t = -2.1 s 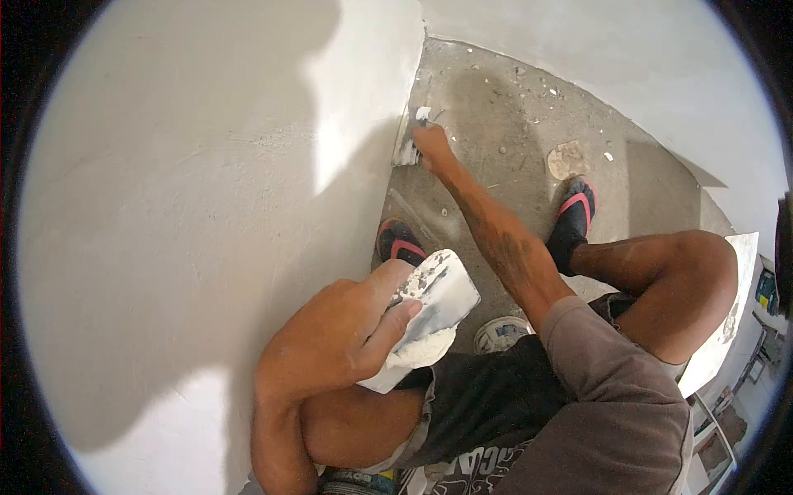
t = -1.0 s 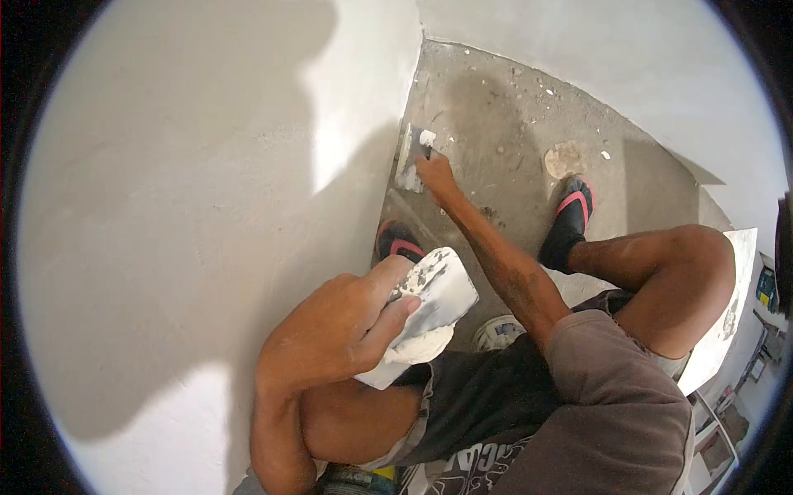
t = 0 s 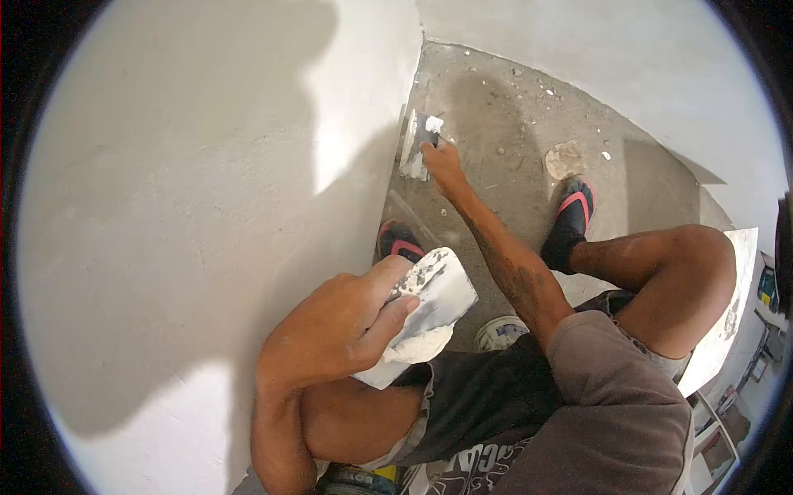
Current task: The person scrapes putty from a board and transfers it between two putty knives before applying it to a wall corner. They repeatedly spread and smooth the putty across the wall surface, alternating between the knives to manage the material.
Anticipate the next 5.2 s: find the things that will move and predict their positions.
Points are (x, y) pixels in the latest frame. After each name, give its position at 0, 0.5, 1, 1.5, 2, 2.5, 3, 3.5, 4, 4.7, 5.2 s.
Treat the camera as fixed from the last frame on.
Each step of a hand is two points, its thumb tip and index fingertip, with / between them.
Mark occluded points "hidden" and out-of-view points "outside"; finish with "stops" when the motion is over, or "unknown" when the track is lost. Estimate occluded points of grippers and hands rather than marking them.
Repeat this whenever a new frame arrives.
dark steel putty knife with white smears: (420, 144) (398, 165) (414, 131) (420, 110) (401, 98) (370, 137) (408, 135) (396, 145) (422, 87) (373, 127) (419, 93)
right hand: (419, 142)/(417, 146) (397, 164)/(402, 164) (413, 136)/(413, 139) (422, 108)/(421, 110) (395, 98)/(392, 98) (388, 160)/(382, 126) (407, 132)/(404, 136) (402, 167)/(399, 157) (419, 83)/(417, 88) (383, 149)/(371, 112) (414, 87)/(410, 90)

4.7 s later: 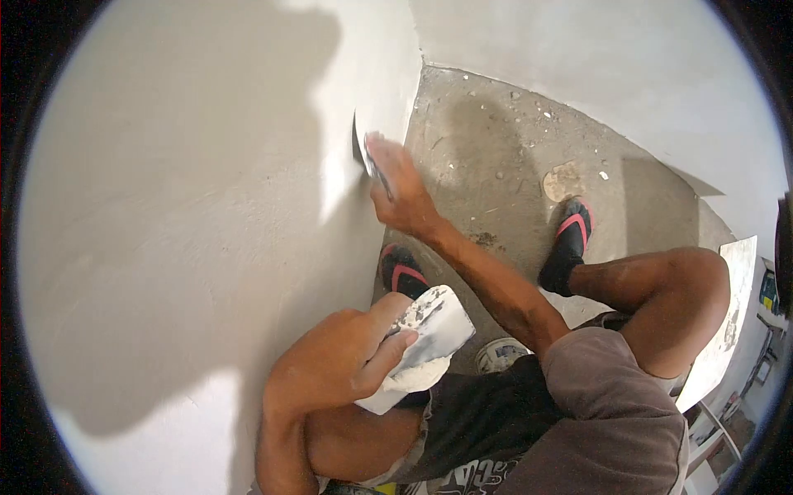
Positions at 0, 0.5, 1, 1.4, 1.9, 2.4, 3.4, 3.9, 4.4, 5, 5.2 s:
wide metal putty knife loaded with putty: (419, 346) (415, 343) (419, 346) (421, 345) (417, 345) (426, 355) (402, 305) (453, 323) (479, 312) (475, 305) (523, 297)
dark steel putty knife with white smears: (372, 158) (418, 120) (374, 189) (412, 156) (369, 199) (413, 110) (535, 166) (584, 456) (564, 386) (651, 228) (658, 252)
left hand: (411, 337)/(402, 323) (404, 333)/(398, 316) (411, 333)/(399, 325) (410, 333)/(398, 325) (408, 327)/(396, 319) (416, 339)/(403, 330) (381, 282)/(382, 266) (415, 317)/(451, 292) (454, 314)/(478, 271) (423, 320)/(446, 256) (491, 310)/(496, 245)
right hand: (382, 180)/(370, 144) (413, 115)/(409, 117) (387, 198)/(379, 176) (409, 153)/(406, 154) (372, 215)/(368, 187) (411, 112)/(406, 109) (553, 172)/(535, 161) (548, 444)/(606, 476) (557, 364)/(584, 420) (678, 245)/(662, 202) (682, 262)/(673, 226)

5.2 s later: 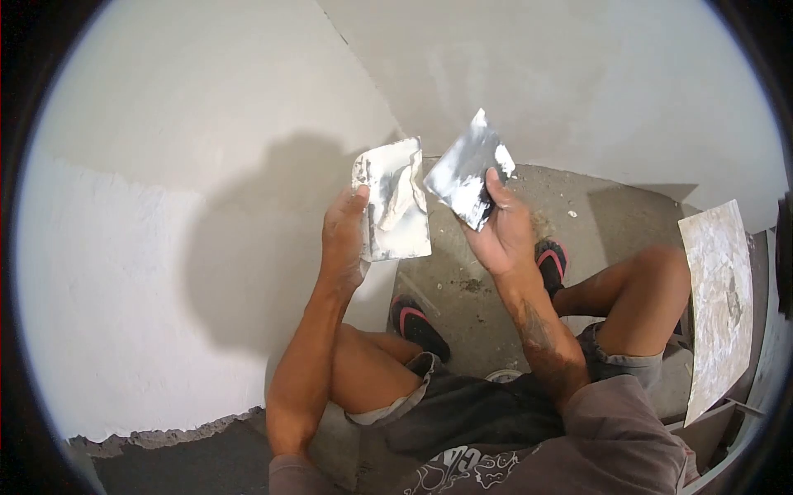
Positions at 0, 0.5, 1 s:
wide metal putty knife loaded with putty: (393, 200) (375, 189) (365, 175)
dark steel putty knife with white smears: (470, 171) (485, 173) (429, 227)
left hand: (363, 186)/(380, 182) (342, 181)/(358, 176) (349, 189)/(338, 177)
right hand: (493, 171)/(477, 157) (501, 172)/(492, 167) (443, 228)/(436, 224)

